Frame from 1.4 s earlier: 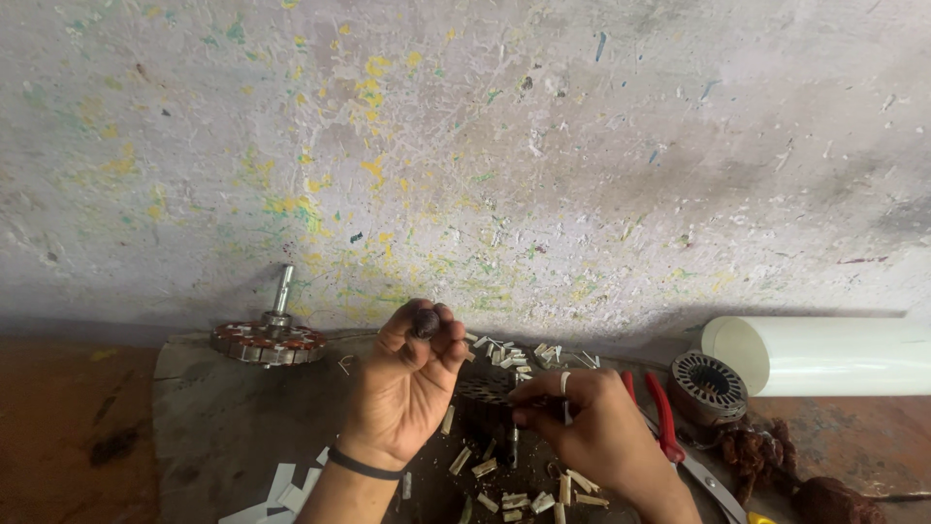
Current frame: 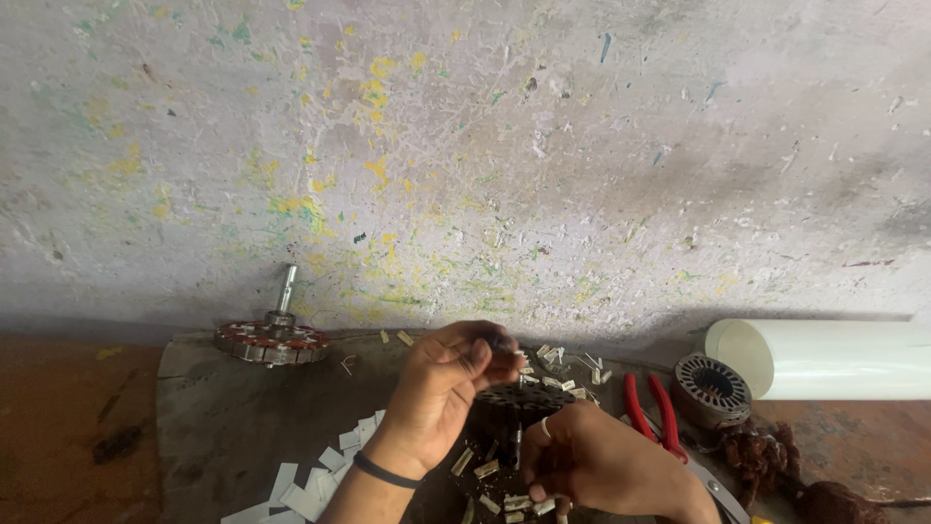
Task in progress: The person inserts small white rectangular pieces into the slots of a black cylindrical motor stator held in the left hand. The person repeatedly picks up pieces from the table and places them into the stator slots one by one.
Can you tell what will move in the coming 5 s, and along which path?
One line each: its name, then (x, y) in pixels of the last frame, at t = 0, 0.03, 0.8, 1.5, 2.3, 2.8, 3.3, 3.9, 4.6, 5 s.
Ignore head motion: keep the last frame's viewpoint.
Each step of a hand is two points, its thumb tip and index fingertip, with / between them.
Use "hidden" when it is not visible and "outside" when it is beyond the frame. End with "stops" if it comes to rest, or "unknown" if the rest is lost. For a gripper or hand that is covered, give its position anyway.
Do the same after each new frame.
small dark ball of wound wire: (499, 346) (502, 352) (491, 335) (512, 348) (553, 396) (512, 363) (522, 368) (530, 381) (535, 456) (503, 386)
left hand: (488, 344)/(502, 336) (491, 350)/(504, 339) (479, 344)/(489, 322) (508, 360)/(507, 332) (542, 400)/(546, 380) (505, 363)/(513, 342) (511, 366)/(523, 349) (518, 392)/(528, 358) (519, 454)/(536, 438) (487, 387)/(505, 367)
right hand: (542, 482)/(533, 488) (541, 479)/(531, 482) (574, 370)/(575, 364) (566, 370)/(568, 354) (566, 370)/(564, 362) (526, 404)/(525, 391) (528, 406)/(524, 390) (541, 385)/(537, 372) (529, 442)/(519, 432) (554, 391)/(542, 372)

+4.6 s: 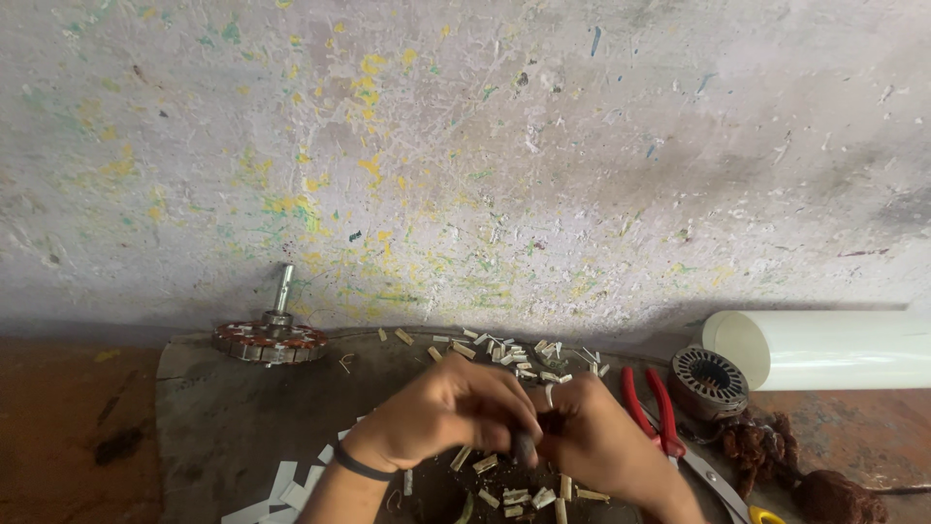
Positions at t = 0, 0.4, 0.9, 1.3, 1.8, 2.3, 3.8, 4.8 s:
small dark ball of wound wire: (525, 448) (493, 380) (495, 399) (437, 451) (467, 333) (476, 325) (498, 362) (504, 354)
left hand: (510, 447)/(527, 431) (477, 381)/(495, 361) (482, 396)/(504, 377) (426, 422)/(447, 428) (450, 339)/(467, 321) (464, 334)/(475, 314) (496, 359)/(505, 352) (495, 354)/(505, 344)
right hand: (522, 436)/(511, 426) (546, 385)/(534, 366) (529, 454)/(525, 445) (521, 407)/(510, 394) (544, 410)/(540, 409) (525, 464)/(519, 458) (552, 384)/(549, 386) (571, 352)/(562, 347)

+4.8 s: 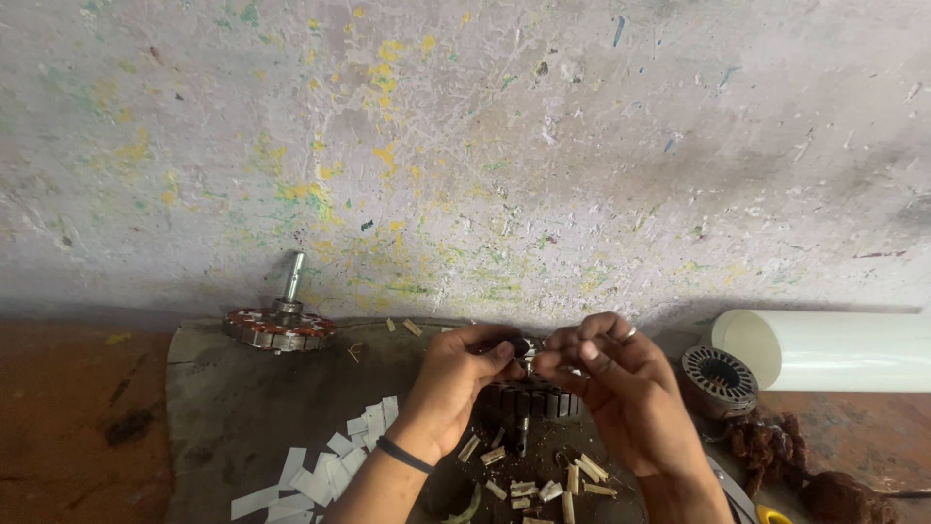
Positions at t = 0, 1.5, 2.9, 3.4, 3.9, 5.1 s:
small dark ball of wound wire: (519, 348) (478, 313) (515, 325) (535, 345) (553, 365) (530, 353)
left hand: (511, 347)/(521, 338) (474, 321)/(477, 303) (508, 337)/(505, 311) (531, 353)/(531, 327) (548, 371)/(557, 346) (518, 359)/(527, 339)
right hand: (590, 347)/(581, 342) (555, 393)/(564, 419) (518, 375)/(536, 324) (556, 356)/(552, 335) (557, 371)/(553, 351) (544, 385)/(538, 367)

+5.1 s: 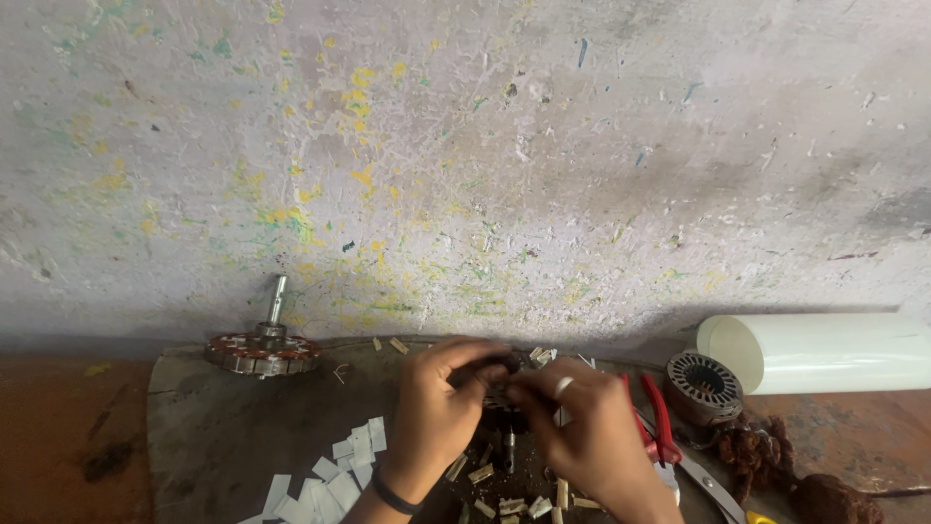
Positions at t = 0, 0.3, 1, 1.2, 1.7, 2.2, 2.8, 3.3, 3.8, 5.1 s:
small dark ball of wound wire: (508, 362) (520, 365) (511, 360) (512, 359) (504, 351) (519, 389) (518, 358) (507, 355) (523, 373) (510, 359)
left hand: (497, 369)/(504, 349) (509, 373)/(511, 351) (505, 366)/(504, 342) (501, 367)/(504, 349) (497, 359)/(496, 339) (508, 394)/(515, 372) (511, 364)/(519, 345) (500, 356)/(507, 341) (513, 376)/(523, 357) (505, 364)/(506, 341)
right hand: (522, 394)/(515, 377) (530, 372)/(530, 353) (520, 411)/(512, 408) (519, 427)/(504, 421) (499, 411)/(502, 401) (533, 381)/(534, 371) (521, 381)/(521, 368) (525, 406)/(523, 393) (529, 389)/(528, 384) (529, 367)/(532, 361)

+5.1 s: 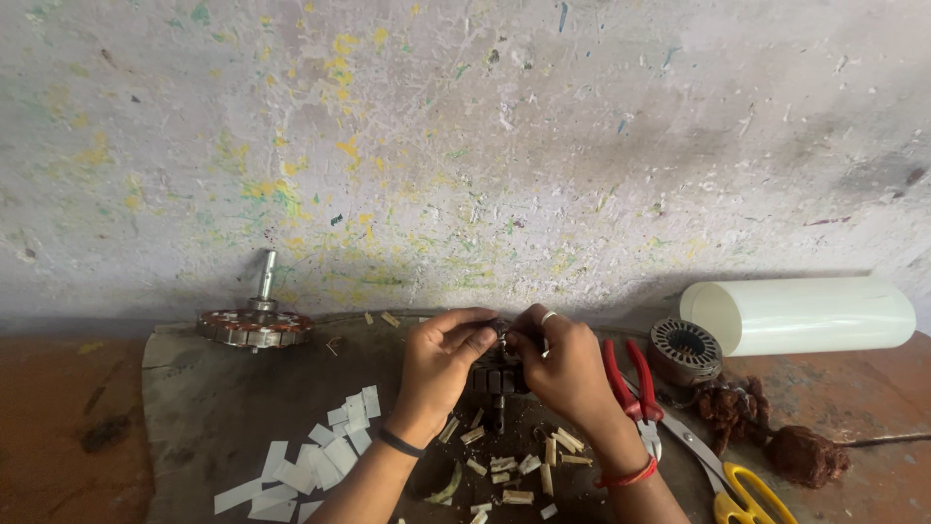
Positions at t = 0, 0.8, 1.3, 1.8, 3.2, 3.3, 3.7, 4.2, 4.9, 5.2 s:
small dark ball of wound wire: (499, 329) (461, 321) (495, 325) (528, 354) (541, 361) (541, 358) (547, 390) (524, 482) (562, 512) (555, 512)
left hand: (494, 334)/(495, 313) (456, 324)/(461, 312) (489, 334)/(488, 310) (524, 362)/(526, 343) (538, 367)/(540, 348) (536, 363)/(539, 346) (541, 393)/(548, 375) (522, 484)/(536, 474) outside/(588, 521) (534, 509)/(558, 505)
right hand: (518, 337)/(520, 331) (523, 359)/(509, 328) (511, 352)/(514, 355) (540, 346)/(537, 337) (557, 370)/(557, 371) (553, 362)/(552, 359) (549, 420)/(564, 416) (557, 402)/(569, 407) (554, 422)/(558, 421) (553, 422)/(541, 411)

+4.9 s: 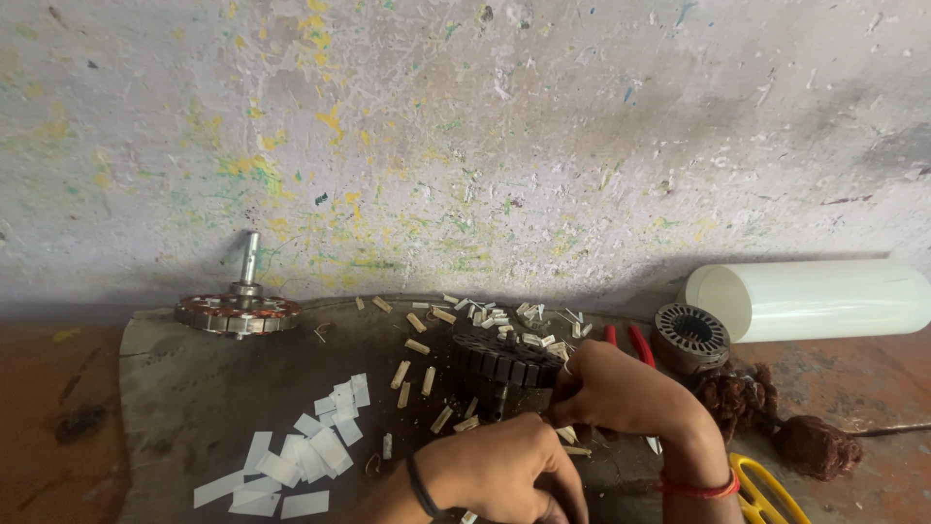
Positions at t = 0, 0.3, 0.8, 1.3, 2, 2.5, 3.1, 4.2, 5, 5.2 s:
small dark ball of wound wire: (557, 514) (549, 517) (556, 421) (520, 333) (501, 314) (535, 359) (503, 319) (465, 302) (483, 348) (453, 321)
black slotted motor stator with shaft: (508, 362) (508, 362) (508, 362) (508, 362) (508, 362) (508, 362) (508, 362) (424, 382) (470, 379) (462, 370)
left hand: outside (526, 514)/(553, 510) (542, 425)/(559, 411) (507, 345)/(513, 319) (496, 327)/(491, 303) (527, 364)/(530, 348) (498, 331)/(495, 305) (461, 314)/(459, 291) (467, 351)/(474, 331) (441, 327)/(453, 312)
right hand: (549, 416)/(553, 414) (548, 417)/(535, 405) (537, 339)/(534, 326) (553, 319)/(550, 324) (530, 385)/(537, 374) (547, 329)/(545, 333) (538, 396)/(525, 351) (491, 371)/(478, 344) (477, 412)/(473, 388) (474, 410)/(461, 386)

